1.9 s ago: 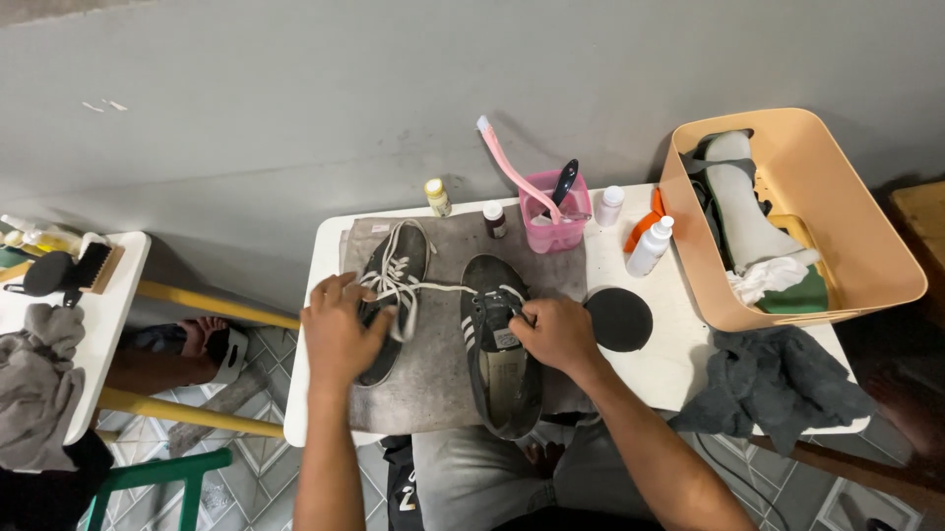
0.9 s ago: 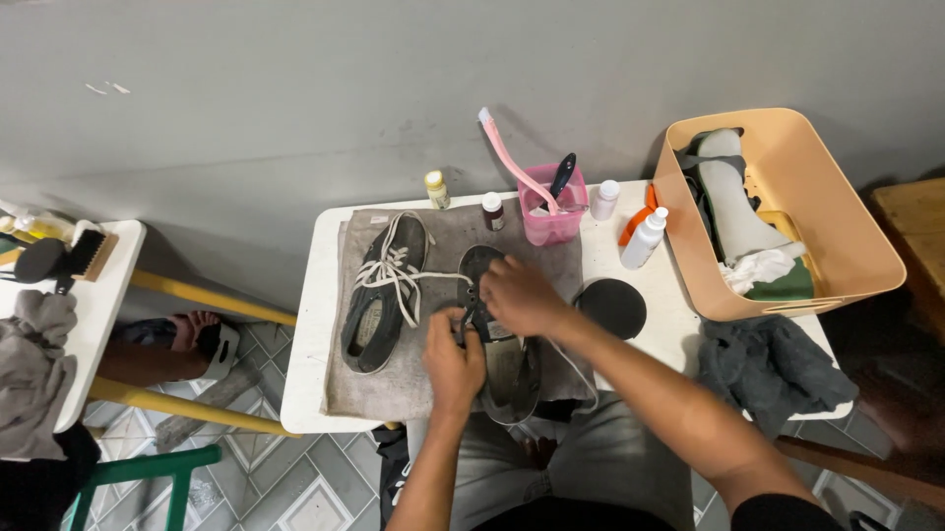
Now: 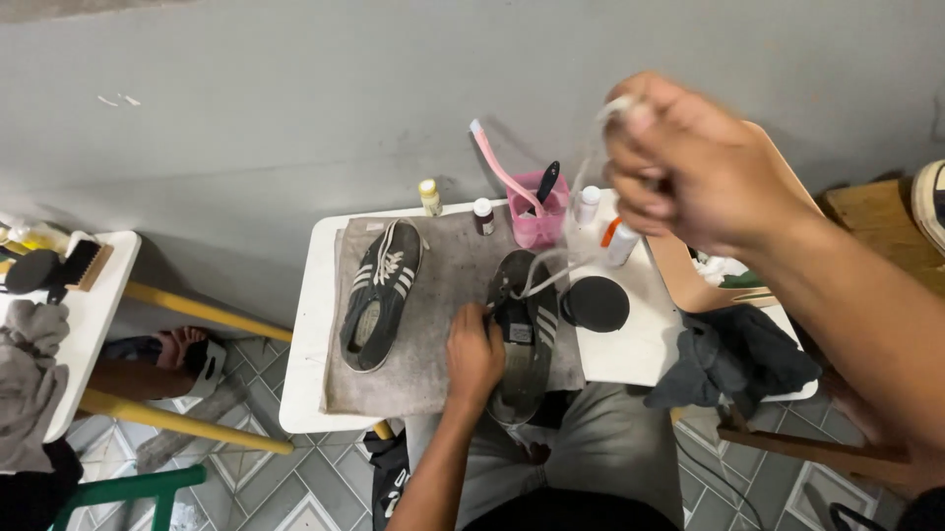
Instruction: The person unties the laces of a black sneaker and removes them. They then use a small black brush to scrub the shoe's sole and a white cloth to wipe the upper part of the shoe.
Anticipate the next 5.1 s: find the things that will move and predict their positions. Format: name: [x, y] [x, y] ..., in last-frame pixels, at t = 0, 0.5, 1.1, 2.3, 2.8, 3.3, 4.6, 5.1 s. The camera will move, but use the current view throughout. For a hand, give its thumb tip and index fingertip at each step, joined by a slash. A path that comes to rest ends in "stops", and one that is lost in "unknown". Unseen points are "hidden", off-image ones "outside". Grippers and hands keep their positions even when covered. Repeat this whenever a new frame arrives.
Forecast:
black sneaker with white stripes: [523, 336] [506, 333] [508, 330] [504, 321] [507, 327] [505, 324] [504, 320] [490, 312]
white shoelace: [573, 221] [570, 342] [568, 338] [528, 353] [573, 322] [494, 320] [427, 264] [427, 264]
left hand: [490, 325]/[489, 314] [475, 328]/[472, 319] [471, 317]/[472, 322] [470, 319]/[473, 323] [476, 317]/[476, 321] [545, 367]/[500, 297] [474, 320]/[488, 301] [487, 320]/[491, 306]
right hand: [675, 89]/[677, 125] [643, 390]/[664, 384] [495, 304]/[489, 289] [525, 374]/[532, 372] [497, 333]/[501, 333] [472, 295]/[471, 297] [540, 318]/[553, 341] [515, 307]/[532, 325]

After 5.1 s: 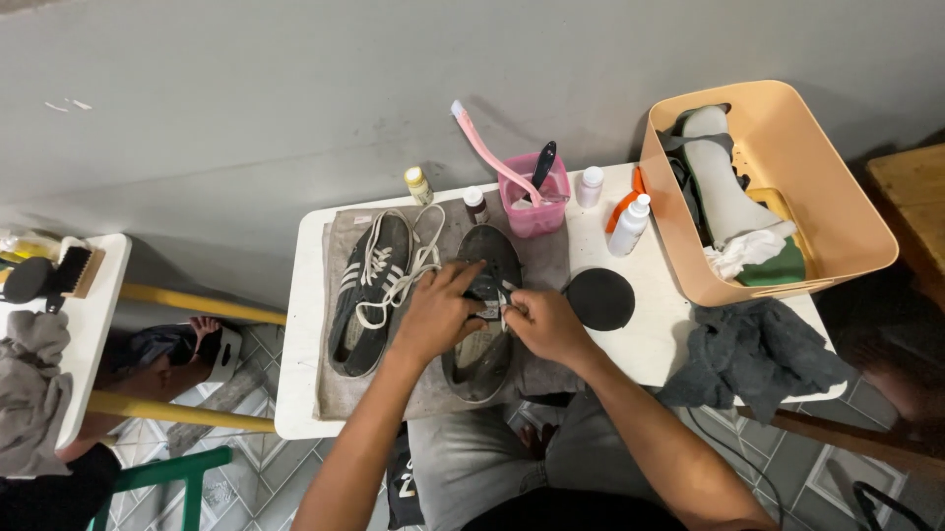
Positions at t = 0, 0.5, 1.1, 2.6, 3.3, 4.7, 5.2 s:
dark grey cloth: [753, 354] [753, 354] [753, 354] [753, 354] [753, 354] [784, 419] [768, 349]
left hand: [480, 323]/[483, 308] [483, 315]/[480, 309] [462, 263]/[464, 268] [468, 311]/[458, 280] [486, 326]/[484, 311] [702, 426]/[765, 445] [627, 363]/[630, 287]
right hand: [510, 308]/[527, 329] [510, 309]/[526, 329] [519, 290]/[538, 310] [494, 336]/[511, 329] [528, 317]/[527, 313] [788, 446]/[836, 425] [803, 341]/[828, 322]

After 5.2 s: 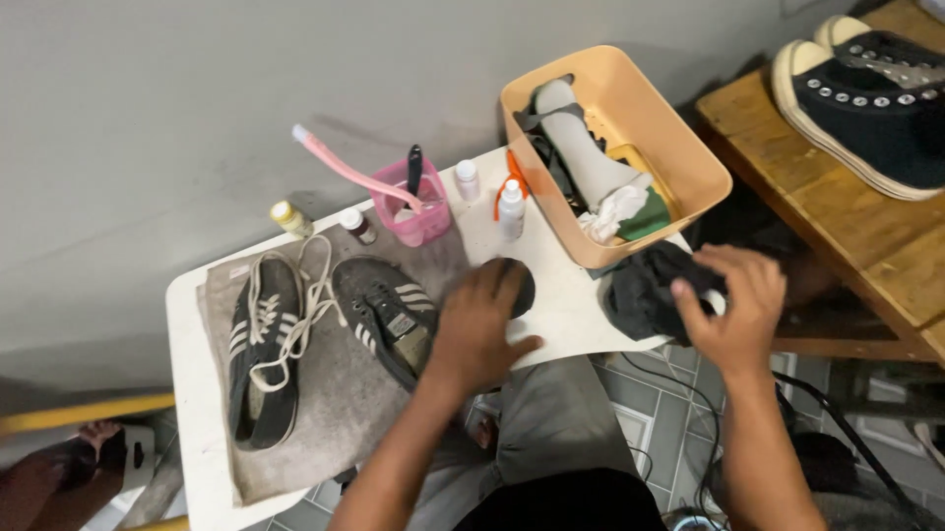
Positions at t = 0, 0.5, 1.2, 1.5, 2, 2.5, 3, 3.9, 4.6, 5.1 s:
round black sponge pad: [511, 288] [509, 284] [524, 272] [523, 270] [515, 260] [499, 263] [497, 264] [487, 254] [478, 266] [478, 266]
round black shoe polish tin: hidden hidden hidden hidden [524, 292] [524, 292] [524, 292] [516, 297] [547, 319] [523, 423]
black tin lid with yellow label: hidden hidden hidden hidden [616, 171] [604, 181] [597, 159] [517, 293] [551, 315] [537, 420]
crumpled white cloth: [616, 211] [616, 211] [613, 134] [611, 176] [596, 77] [552, 128] stops
grey and green strapped sandal: [580, 150] [580, 144] [608, 117] [604, 119] [614, 129] stops
left hand: [539, 344]/[523, 271] [511, 315]/[508, 249] [532, 302]/[524, 232] [537, 300]/[524, 230] [530, 292]/[517, 221] [512, 293]/[503, 227] [509, 294]/[499, 231] [506, 283]/[484, 224] [500, 323]/[472, 281] [535, 455]/[538, 379]
right hand: [678, 281]/[694, 257] [627, 194]/[603, 166] [637, 111]/[628, 104] [601, 187]/[586, 150] [594, 69]/[593, 54] [609, 196]/[618, 185] [595, 180]/[608, 151] [519, 321]/[512, 285] [544, 349]/[534, 291] [536, 459]/[525, 397]

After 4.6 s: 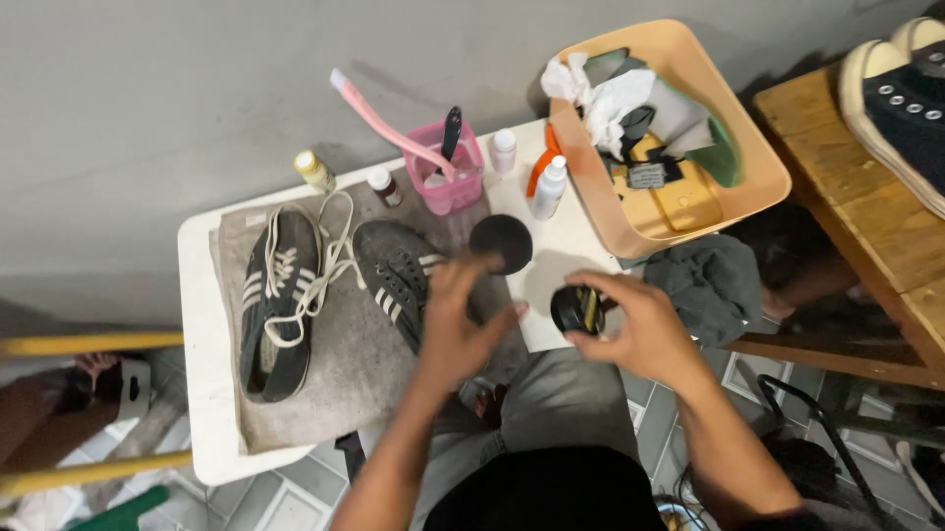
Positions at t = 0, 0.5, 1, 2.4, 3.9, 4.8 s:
round black shoe polish tin: [577, 311] [546, 416] [576, 419] [570, 377] [556, 365] [542, 373]
black tin lid with yellow label: [583, 308] [559, 415] [586, 418] [584, 376] [567, 365] [553, 373]
left hand: [529, 310]/[503, 262] [554, 449]/[559, 371] [578, 428]/[592, 379] [565, 391]/[571, 338] [574, 398]/[556, 324] [522, 329]/[550, 352]
right hand: [569, 341]/[566, 280] [555, 453]/[550, 390] [611, 463]/[564, 391] [581, 413]/[561, 372] [560, 413]/[550, 342] [545, 405]/[534, 370]

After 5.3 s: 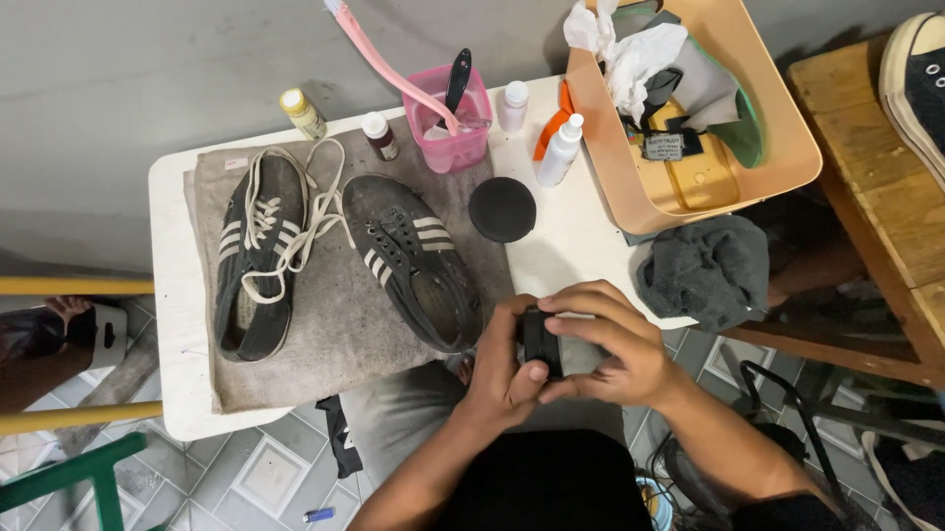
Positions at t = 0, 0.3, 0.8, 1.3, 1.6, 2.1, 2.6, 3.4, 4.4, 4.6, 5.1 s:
black tin lid with yellow label: [551, 344] [555, 342] [551, 340] [551, 346] [558, 346] [556, 347] [558, 345] [549, 346] [568, 353] [551, 347] [547, 347]
left hand: [544, 357]/[543, 297] [521, 312]/[562, 313] [515, 313]/[555, 308] [514, 324]/[551, 308] [510, 324]/[553, 313] [518, 326]/[554, 311] [554, 360]/[556, 305] [528, 348]/[546, 305] [557, 372]/[558, 319] [537, 359]/[549, 314] [530, 352]/[547, 323]
right hand: [529, 392]/[546, 320] [532, 379]/[540, 344] [527, 380]/[532, 336] [529, 387]/[537, 340] [541, 389]/[550, 352] [531, 388]/[542, 339] [536, 402]/[559, 311] [532, 380]/[552, 314] [599, 404]/[586, 316] [623, 424]/[579, 302] [585, 427]/[569, 313]

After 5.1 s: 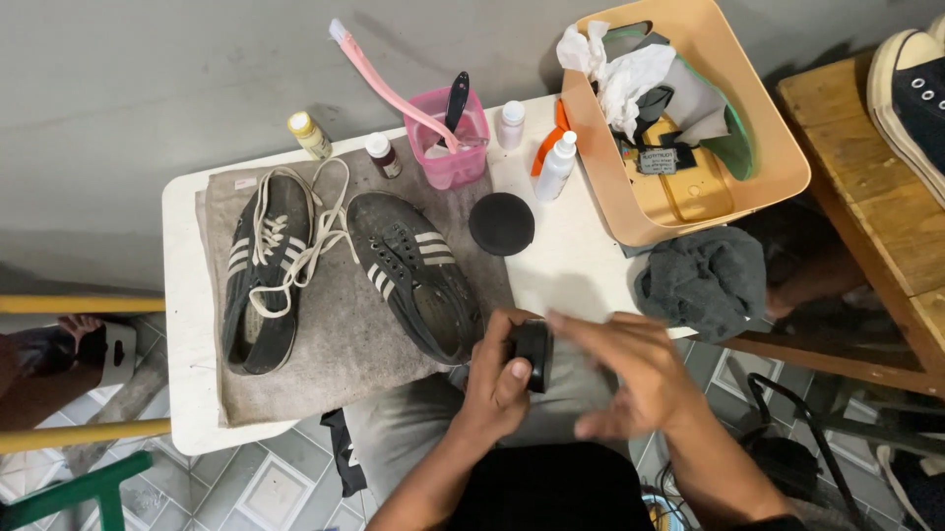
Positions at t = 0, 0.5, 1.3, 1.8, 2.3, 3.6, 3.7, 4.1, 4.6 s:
round black sponge pad: [502, 224] [502, 224] [502, 224] [498, 227] [582, 229] [658, 176] stops
round black shoe polish tin: [532, 355] [535, 356] [675, 173] [652, 212] stops
black tin lid with yellow label: [542, 357] [547, 358] [676, 172] [652, 211] stops
left hand: [522, 361]/[542, 334] [536, 360]/[549, 337] [509, 358]/[487, 320] [375, 364]/[362, 355] [391, 352]/[380, 339] [357, 293]/[358, 269] [362, 289]/[357, 269] [423, 306]/[392, 314] [411, 312]/[399, 315]
right hand: [578, 434]/[561, 323] [546, 387]/[546, 325] [683, 207]/[675, 141] [525, 278]/[510, 205] [568, 276]/[564, 172] [510, 311]/[514, 311] [510, 314]/[514, 315] [505, 317]/[514, 320] [504, 319]/[514, 321]

